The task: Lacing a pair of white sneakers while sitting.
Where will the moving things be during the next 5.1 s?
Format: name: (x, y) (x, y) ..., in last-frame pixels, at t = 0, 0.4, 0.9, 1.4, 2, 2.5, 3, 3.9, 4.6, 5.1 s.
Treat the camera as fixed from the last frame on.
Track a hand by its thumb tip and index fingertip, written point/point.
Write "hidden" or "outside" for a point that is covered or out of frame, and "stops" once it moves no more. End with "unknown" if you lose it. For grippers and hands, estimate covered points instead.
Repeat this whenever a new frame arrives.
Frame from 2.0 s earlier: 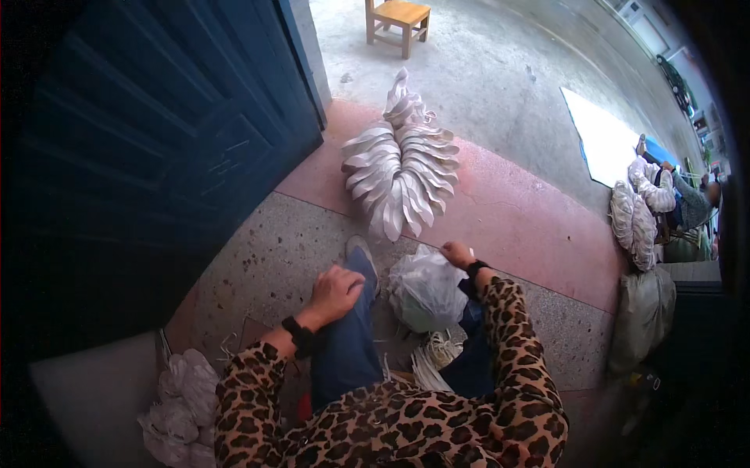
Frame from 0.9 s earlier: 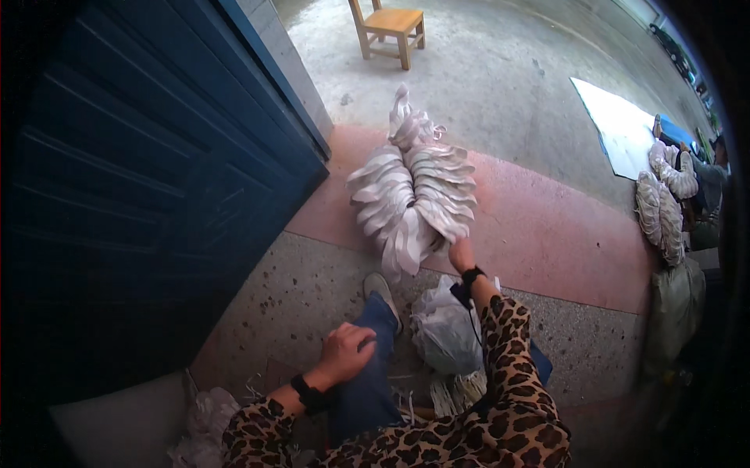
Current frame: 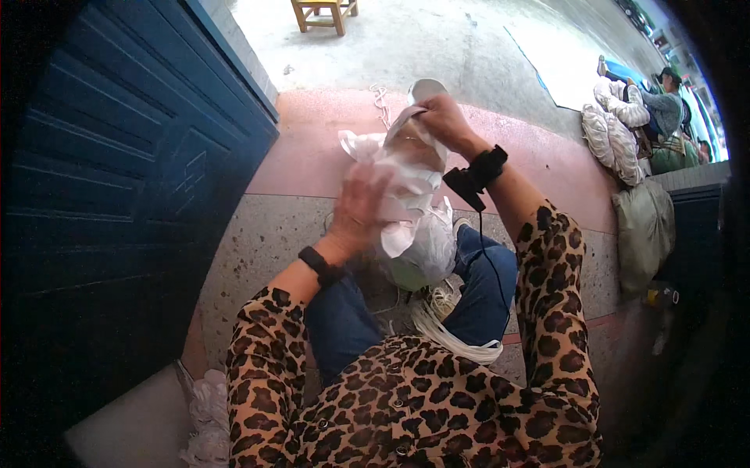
strung bundle of white sneaker uppers: (401, 170) (399, 145) (394, 111) (345, 170) (285, 220) (295, 209) (301, 215) (314, 204) (334, 193) (351, 197)
left hand: (390, 216)/(390, 168) (357, 96)/(356, 89) (321, 34)/(314, 40) (237, 165)/(243, 163) (269, 231)/(275, 225) (286, 228)/(286, 220) (264, 248)/(266, 242) (342, 218)/(338, 222) (349, 202)/(345, 204) (345, 201)/(349, 203)
right hand: (413, 115)/(412, 118) (419, 71)/(416, 67) (399, 184)/(404, 161) (432, 164)/(431, 164) (372, 211)/(376, 212) (333, 209)/(342, 216) (353, 197)/(352, 203) (354, 183)/(347, 194) (372, 166)/(367, 176) (377, 171)/(368, 177)

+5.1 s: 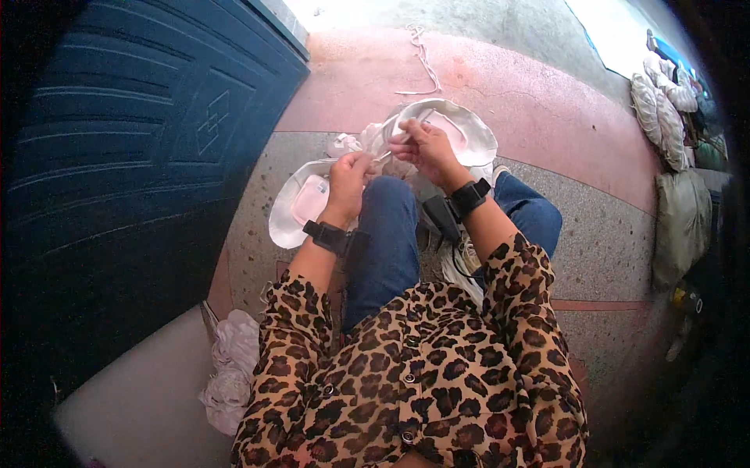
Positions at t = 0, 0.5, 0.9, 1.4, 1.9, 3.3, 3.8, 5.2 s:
strung bundle of white sneaker uppers: (370, 152) (379, 149) (386, 149) (385, 144) (389, 138) (381, 145) stops
left hand: (369, 155)/(374, 159) (395, 167)/(396, 171) (389, 164)/(390, 169) (393, 166)/(396, 171) (388, 151)/(391, 163) (381, 158)/(385, 165) (383, 169)/(383, 166) (387, 175)/(385, 170)
right hand: (409, 121)/(398, 128) (412, 136)/(400, 133) (423, 172)/(411, 175) (393, 156)/(383, 161) (387, 155)/(374, 143) (387, 158)/(386, 168) (395, 160)/(389, 168) (416, 143)/(404, 149)

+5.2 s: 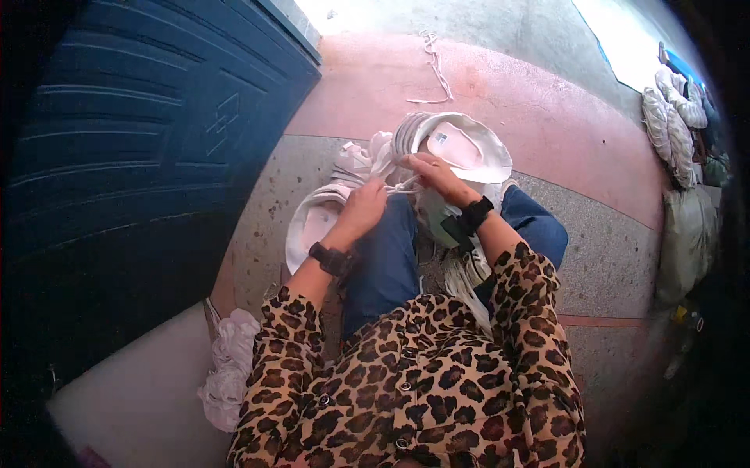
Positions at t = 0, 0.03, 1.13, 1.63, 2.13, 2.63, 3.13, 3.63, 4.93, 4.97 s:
strung bundle of white sneaker uppers: (377, 164) (377, 164) (376, 171) (372, 165) (370, 182) (276, 120) (319, 99) (363, 143) (370, 158) (372, 157)
left hand: (382, 191)/(380, 185) (382, 192)/(381, 187) (315, 232)/(316, 223) (343, 231)/(341, 232) (315, 137)/(312, 147) (173, 76)/(183, 83) (201, 52)/(217, 58) (410, 187)/(414, 172) (439, 275)/(443, 261) (440, 275)/(443, 260)
right hand: (412, 160)/(400, 165) (412, 159)/(401, 165) (414, 189)/(414, 187) (417, 160)/(414, 159) (472, 192)/(467, 192) (512, 191)/(507, 190) (513, 192)/(509, 190) (437, 147)/(433, 144) (345, 169)/(346, 172) (356, 160)/(356, 166)

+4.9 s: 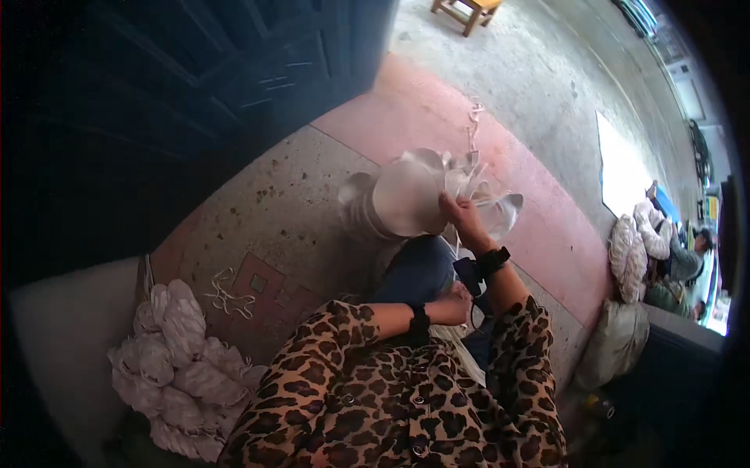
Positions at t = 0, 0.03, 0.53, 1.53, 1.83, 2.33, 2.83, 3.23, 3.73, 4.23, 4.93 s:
strung bundle of white sneaker uppers: (422, 193) (424, 193) (434, 193) (422, 201) (411, 195) (392, 226) (392, 226) (392, 226) (392, 226) (410, 225) (493, 235)
white and pink sneaker upper: hidden hidden (516, 225) (528, 257) (517, 273) (510, 296) (495, 281) (495, 280) (510, 279) (513, 283) (505, 278)
left hand: (455, 318)/(458, 307) (454, 317)/(458, 306) (406, 232)/(410, 211) (455, 205)/(443, 210) (452, 233)/(441, 234) (475, 301)/(453, 299) (461, 287)/(462, 280) (469, 290)/(468, 282) (348, 242)/(325, 219) (344, 250)/(341, 251) (480, 231)/(477, 229)
right hand: (440, 203)/(433, 204) (451, 201)/(443, 204) (523, 251)/(512, 236) (534, 284)/(527, 265) (529, 292)/(522, 276) (527, 308)/(514, 291) (493, 305)/(506, 305) (496, 303)/(501, 303) (502, 304)/(509, 296) (508, 289)/(509, 284) (522, 251)/(523, 249)

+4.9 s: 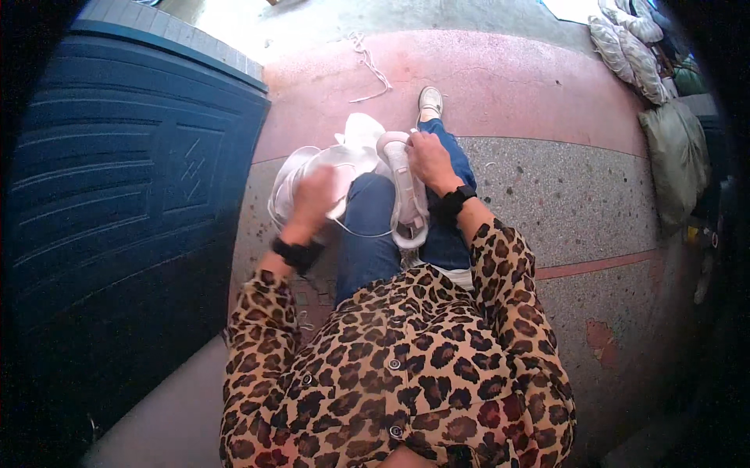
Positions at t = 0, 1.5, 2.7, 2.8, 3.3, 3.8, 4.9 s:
strung bundle of white sneaker uppers: (322, 178) (335, 197) stops
white shoelace: hidden hidden (460, 206) (436, 203) (427, 186) (420, 176) (418, 175)
left hand: (332, 176)/(333, 175) (437, 276)/(445, 268) (373, 199)/(374, 204) (417, 214)/(415, 218) (413, 184)/(402, 177) (415, 180)/(404, 177) (415, 176)/(403, 174)
right hand: (409, 148)/(412, 144) (484, 282)/(487, 261) (536, 200)/(538, 191) (453, 204)/(450, 187) (430, 188)/(431, 193) (431, 180)/(433, 183) (428, 177)/(431, 178)

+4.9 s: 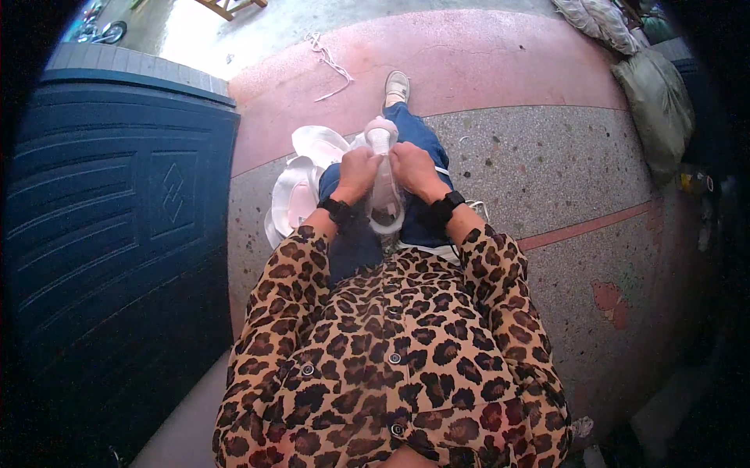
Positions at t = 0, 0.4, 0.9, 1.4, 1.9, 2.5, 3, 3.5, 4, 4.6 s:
white shoelace: (384, 156) (383, 155) (378, 157) (383, 147) (351, 151) (374, 152) (377, 155) (381, 151) stops
left hand: (381, 158)/(372, 158) (380, 158)/(374, 161) (375, 161)/(369, 159) (372, 156)/(377, 144) (281, 167)/(284, 161) (225, 186)/(227, 187) (103, 247)/(104, 242) (326, 155)/(330, 150) (382, 157)/(387, 162) (382, 158)/(387, 160)
right hand: (392, 155)/(396, 157) (391, 154)/(390, 152) (387, 152)/(385, 144) (384, 153)/(386, 142) (397, 159)/(394, 150) (496, 177)/(492, 168) (646, 210)/(647, 198) (465, 152)/(462, 150) (402, 159)/(400, 159) (393, 154)/(395, 154)

